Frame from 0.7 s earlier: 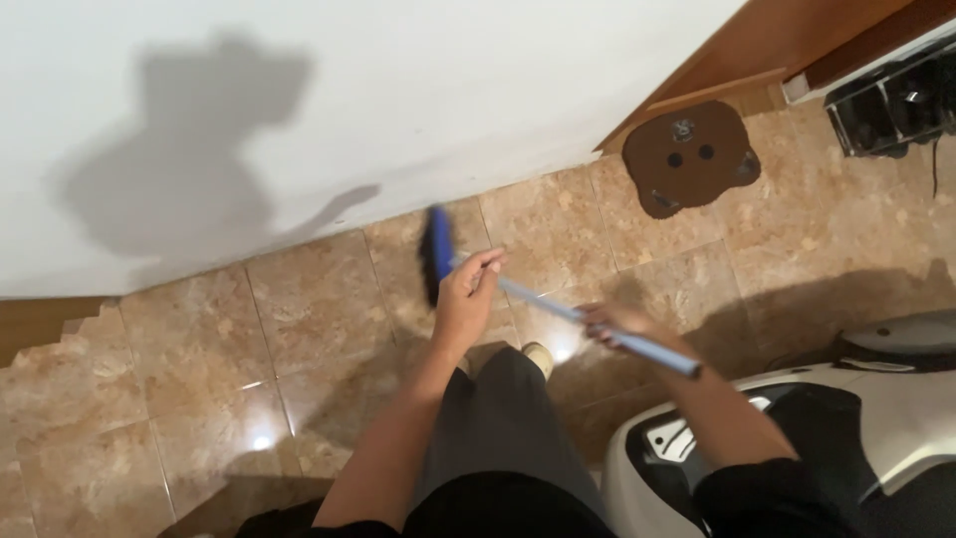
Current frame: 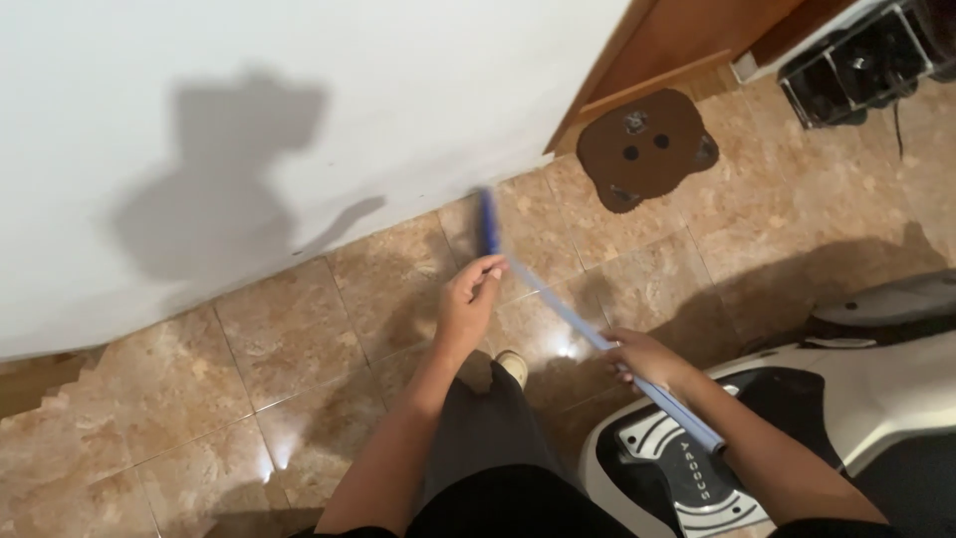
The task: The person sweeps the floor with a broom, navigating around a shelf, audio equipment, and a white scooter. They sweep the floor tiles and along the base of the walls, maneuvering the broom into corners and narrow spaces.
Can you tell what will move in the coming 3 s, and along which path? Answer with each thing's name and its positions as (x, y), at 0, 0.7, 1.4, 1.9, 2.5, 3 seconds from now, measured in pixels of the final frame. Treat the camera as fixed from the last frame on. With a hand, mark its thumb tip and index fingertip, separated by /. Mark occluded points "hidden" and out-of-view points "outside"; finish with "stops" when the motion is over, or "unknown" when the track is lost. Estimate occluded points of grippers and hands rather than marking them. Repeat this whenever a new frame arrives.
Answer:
blue broom with grey handle: (560, 306) (672, 299) (694, 297) (655, 354) (752, 309) (812, 242)
left hand: (497, 271)/(501, 258) (560, 253)/(565, 241) (628, 216)/(637, 208) (671, 185)/(683, 184) (727, 176)/(734, 176) (818, 167)/(824, 163)
right hand: (605, 353)/(597, 338) (713, 334)/(704, 324) (724, 333)/(712, 332) (675, 363)/(671, 369) (750, 343)/(750, 341) (815, 251)/(817, 254)

